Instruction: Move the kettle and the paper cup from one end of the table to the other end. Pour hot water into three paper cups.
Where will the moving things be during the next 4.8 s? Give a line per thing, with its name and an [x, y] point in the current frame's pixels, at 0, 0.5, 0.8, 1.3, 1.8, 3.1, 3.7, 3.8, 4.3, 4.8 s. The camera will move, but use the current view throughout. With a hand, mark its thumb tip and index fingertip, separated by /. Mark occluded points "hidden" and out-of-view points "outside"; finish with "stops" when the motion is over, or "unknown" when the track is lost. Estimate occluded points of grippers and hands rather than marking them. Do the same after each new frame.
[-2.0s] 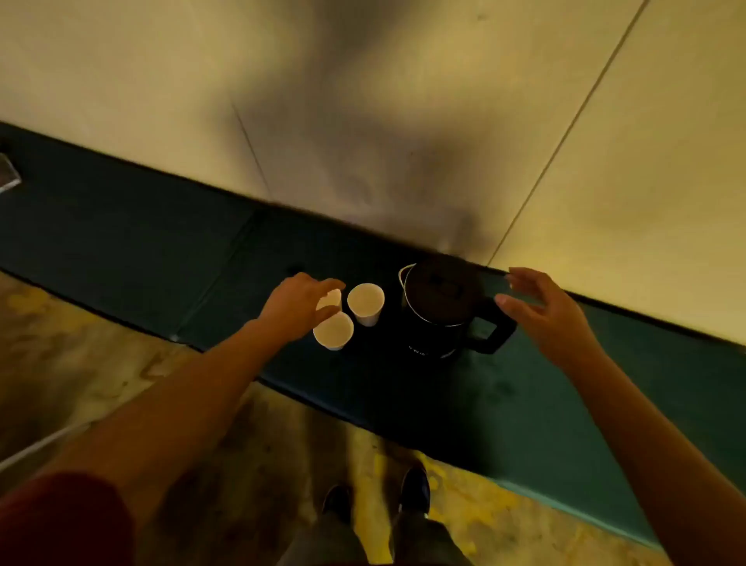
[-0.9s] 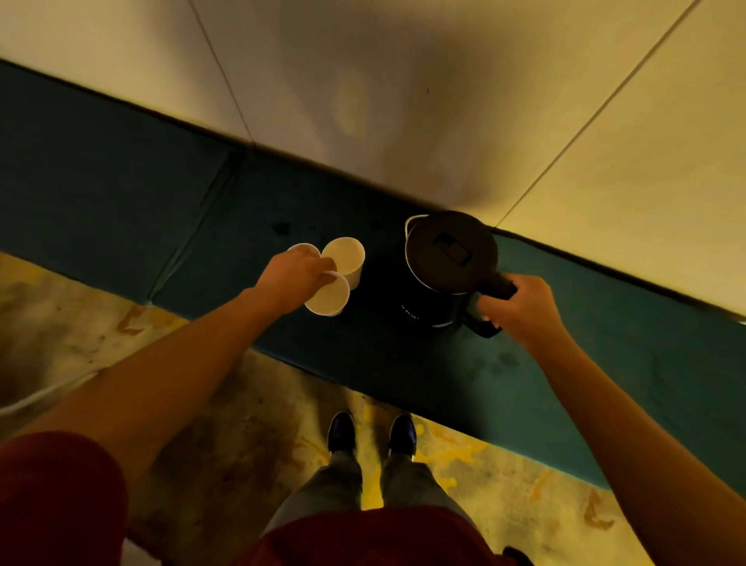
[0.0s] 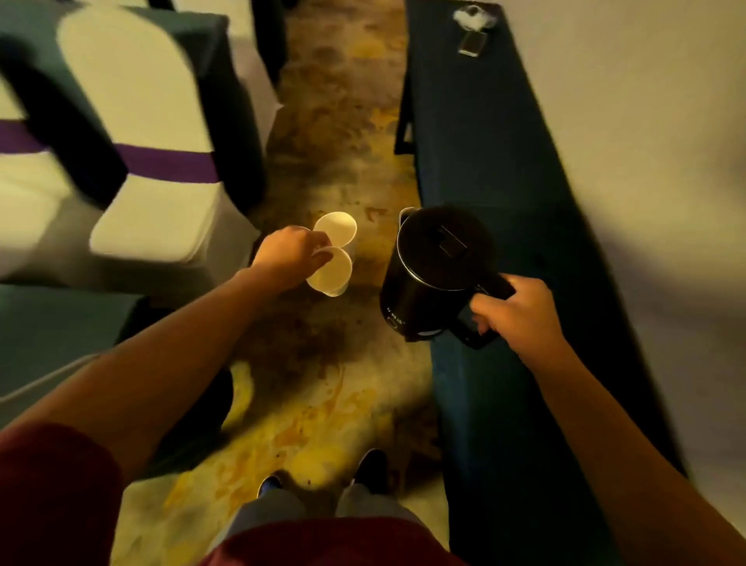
black electric kettle: [437, 271] [202, 302] [87, 333] outside outside outside outside outside outside outside
white paper cup: [298, 236] [140, 291] [31, 328] outside outside outside outside stops
white paper cup: [336, 230] [90, 288] outside outside outside outside stops
white paper cup: [330, 272] [105, 334] [2, 369] outside outside outside outside outside outside outside
left hand: [332, 251]/[325, 246] [89, 314]/[86, 307] outside outside outside outside outside outside outside outside
right hand: [473, 303]/[479, 312] [234, 329]/[243, 333] [110, 357]/[121, 354] [6, 346]/[41, 348] outside outside outside outside outside outside

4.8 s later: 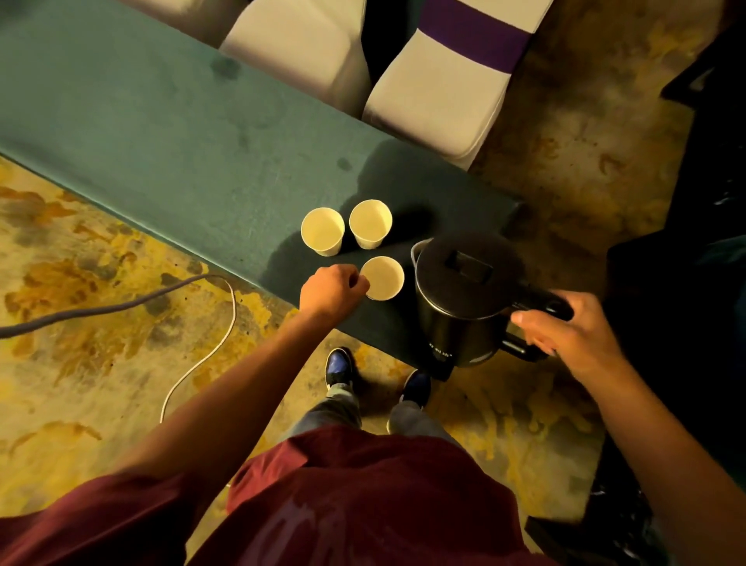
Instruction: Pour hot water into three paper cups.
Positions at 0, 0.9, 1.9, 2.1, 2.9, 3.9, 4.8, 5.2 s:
black electric kettle: [469, 295] [455, 321] [453, 325] [454, 325] [450, 318] [483, 254] [448, 203] [445, 213]
left hand: [363, 277]/[358, 290] [365, 280]/[360, 296] [364, 281]/[360, 296] [364, 281]/[360, 296] [365, 281]/[358, 299] [359, 193]/[344, 184] [362, 192]/[350, 199] [365, 194]/[350, 202]
right hand: [512, 312]/[529, 330] [486, 329]/[499, 345] [475, 322]/[496, 342] [473, 323]/[493, 343] [486, 332]/[491, 343] [523, 277]/[524, 282] [486, 217]/[489, 228] [476, 221]/[481, 230]

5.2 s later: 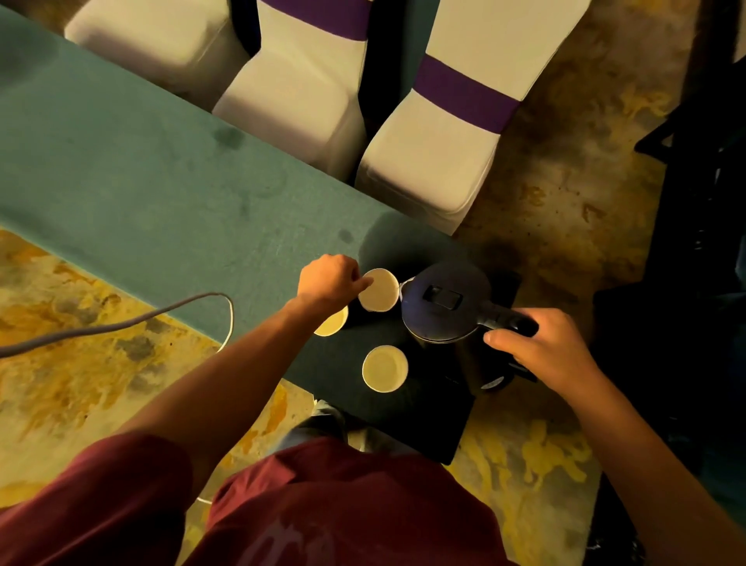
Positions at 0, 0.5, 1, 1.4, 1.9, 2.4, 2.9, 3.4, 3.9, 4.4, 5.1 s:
black electric kettle: [456, 321] [452, 323] [448, 321] [448, 323] [447, 324] [461, 323] [468, 341] [418, 358] [350, 367] [300, 385] [279, 397]
white paper cup: [331, 319] [331, 319] [331, 319] [331, 319] [331, 319] [331, 319] [327, 313] [317, 313] [300, 315] [280, 323] [278, 324]
left hand: [369, 275]/[353, 282] [371, 271]/[357, 280] [368, 272]/[354, 281] [367, 273]/[353, 281] [367, 273]/[354, 280] [341, 251]/[332, 260] [323, 287]/[308, 286] [302, 303]/[308, 289] [284, 305]/[294, 296] [269, 311]/[281, 303] [273, 311]/[282, 306]
right hand: [488, 334]/[491, 337] [479, 332]/[492, 342] [475, 327]/[486, 339] [471, 328]/[485, 340] [473, 332]/[493, 348] [506, 343]/[505, 349] [524, 358]/[535, 375] [468, 371]/[481, 399] [404, 386]/[426, 419] [344, 407]/[368, 431] [324, 425]/[335, 450]

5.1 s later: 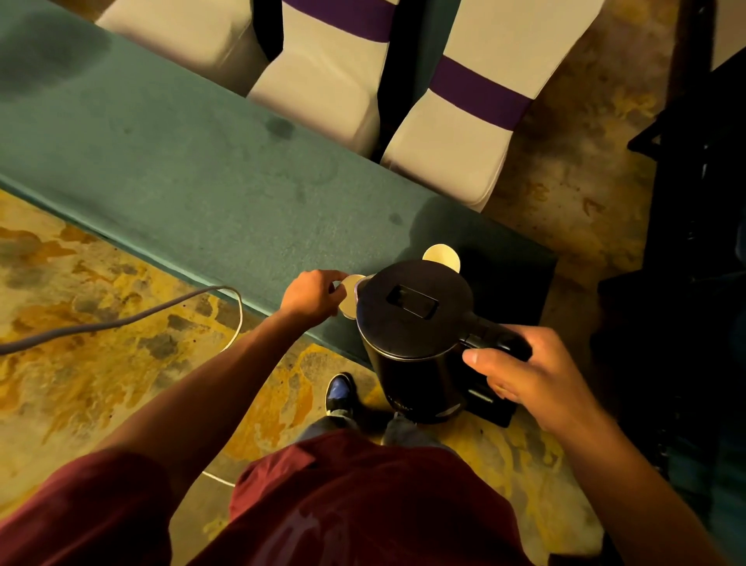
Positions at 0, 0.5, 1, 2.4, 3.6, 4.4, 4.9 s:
black electric kettle: [418, 334] [406, 357] [402, 374] [401, 371] [404, 367] [402, 360] [425, 369]
right hand: [464, 354]/[480, 372] [438, 370]/[458, 394] [425, 388]/[441, 415] [414, 376]/[429, 401] [416, 372]/[433, 398] [421, 370]/[440, 401] [481, 382]/[484, 413]

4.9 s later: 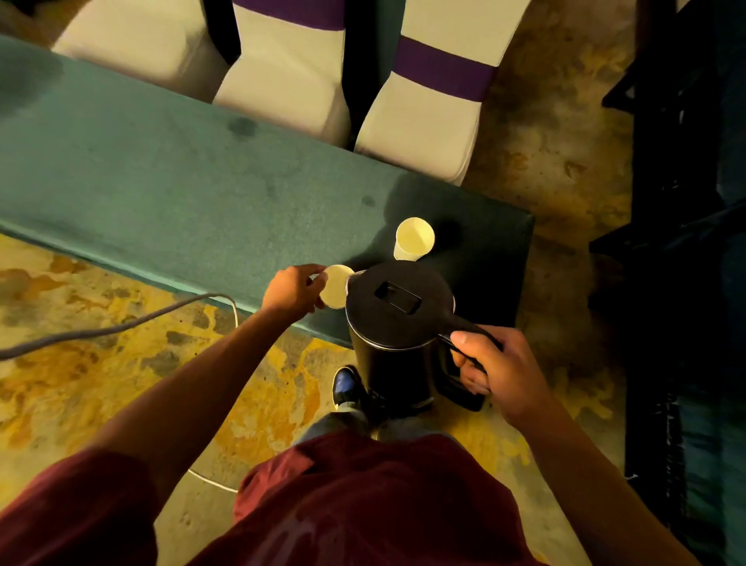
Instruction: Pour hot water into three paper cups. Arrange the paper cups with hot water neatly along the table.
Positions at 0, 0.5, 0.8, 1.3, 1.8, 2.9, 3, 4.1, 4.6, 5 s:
black electric kettle: [399, 331] [485, 351] [529, 330] [522, 259] [515, 243] [514, 257] stops
white paper cup: [337, 287] [348, 287] [360, 285] [354, 287] [359, 285] stops
left hand: [323, 275]/[329, 273] [328, 277]/[334, 275] [341, 276]/[343, 272] [337, 278]/[339, 273] [340, 277]/[342, 271] [332, 282]/[341, 285] [331, 282]/[338, 281] [308, 281]/[320, 282] [313, 290]/[332, 282] [324, 288]/[346, 277]
right hand: [453, 335]/[463, 366] [558, 363]/[555, 390] [601, 347]/[593, 375] [572, 274]/[570, 299] [567, 260]/[550, 277] [562, 297]/[586, 276] [567, 301]/[600, 268] [385, 284]/[391, 264] [377, 279]/[384, 264] [377, 283]/[367, 268]

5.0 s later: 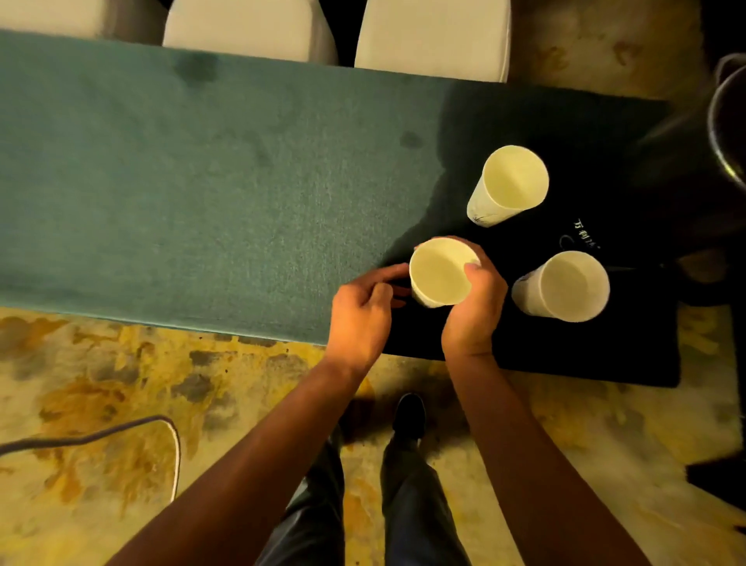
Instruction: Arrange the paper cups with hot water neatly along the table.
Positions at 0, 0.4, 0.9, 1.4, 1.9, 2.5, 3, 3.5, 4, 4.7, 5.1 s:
white paper cup: [443, 273] [434, 251] [349, 174] [257, 105] [235, 91] [247, 97] stops
white paper cup: [564, 287] [564, 287] [564, 287] [564, 287] [564, 287] [564, 287] [564, 287] [564, 287] [564, 287] [564, 284] [534, 286]
left hand: [382, 291]/[411, 266] [395, 241]/[418, 235] [343, 170]/[365, 157] [264, 110]/[283, 97] [218, 165]/[254, 169] [222, 159]/[255, 168] [273, 181]/[307, 197] [442, 270]/[464, 282] [498, 285]/[510, 275] [488, 292]/[517, 289] [506, 251]/[538, 256]
right hand: [467, 266]/[446, 245] [474, 229]/[434, 207] [382, 158]/[343, 125] [282, 88]/[258, 71] [266, 81]/[241, 69] [266, 83]/[263, 75] [340, 87]/[350, 62] [613, 261]/[596, 229] [621, 290]/[613, 258] [613, 272]/[582, 257] [597, 263]/[564, 241]

